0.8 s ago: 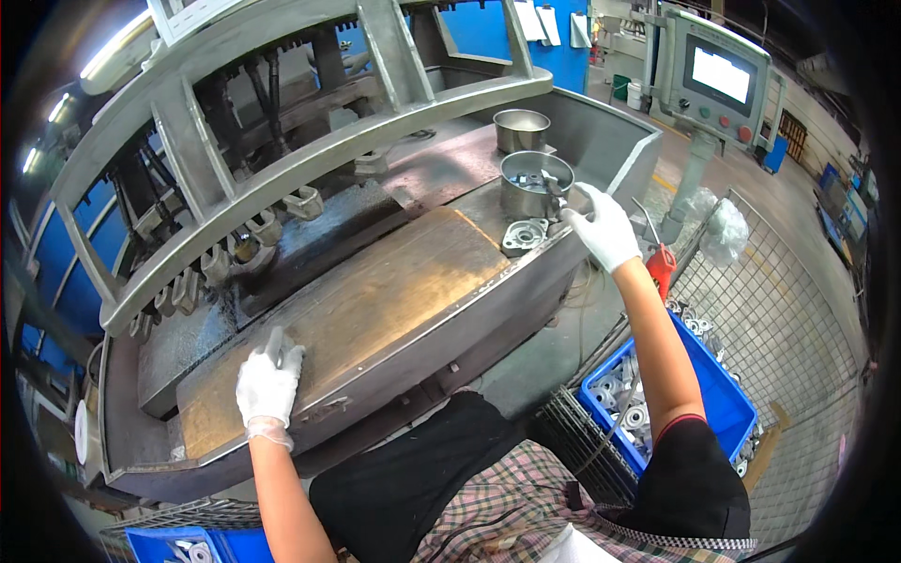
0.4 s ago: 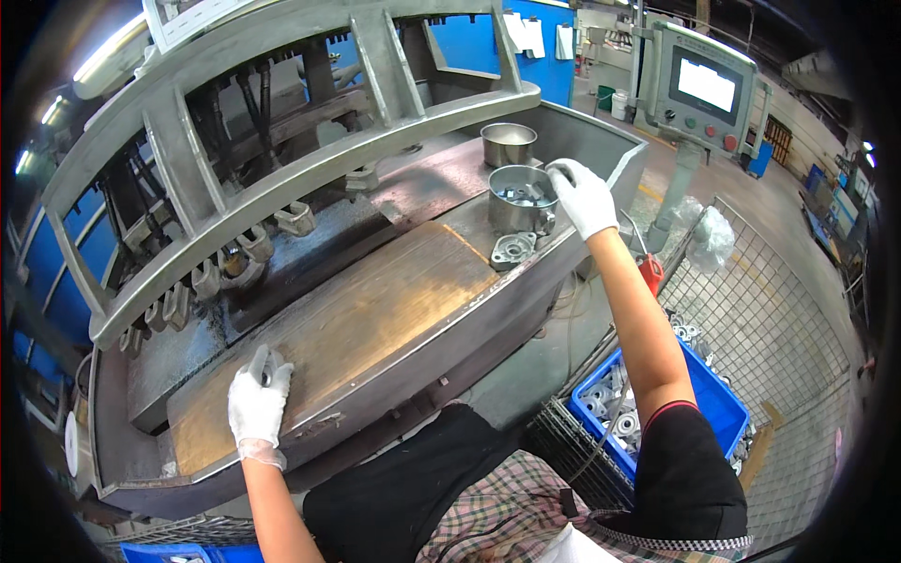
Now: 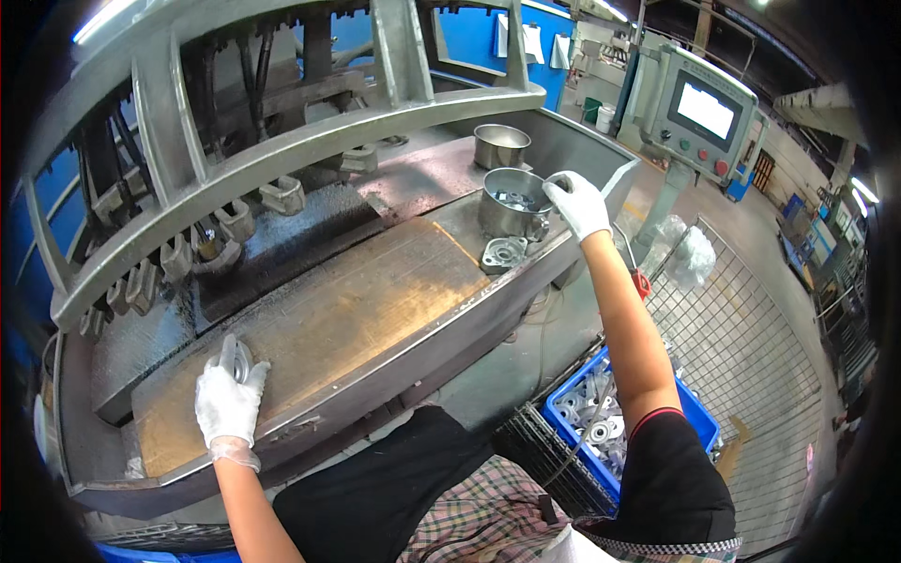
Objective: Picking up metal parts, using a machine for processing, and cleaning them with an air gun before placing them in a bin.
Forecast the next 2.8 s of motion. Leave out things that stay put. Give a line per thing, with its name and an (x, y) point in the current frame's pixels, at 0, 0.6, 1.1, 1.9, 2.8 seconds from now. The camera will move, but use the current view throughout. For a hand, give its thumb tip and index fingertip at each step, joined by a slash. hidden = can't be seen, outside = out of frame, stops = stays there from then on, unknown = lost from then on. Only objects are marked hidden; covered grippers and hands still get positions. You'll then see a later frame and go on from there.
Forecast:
small dark-handled brush: (546, 186) (511, 183) (479, 173) (255, 190) (210, 260)
right hand: (545, 186)/(548, 184) (564, 179)/(562, 171) (550, 162)/(545, 158) (381, 131)/(373, 129) (282, 205)/(286, 202)

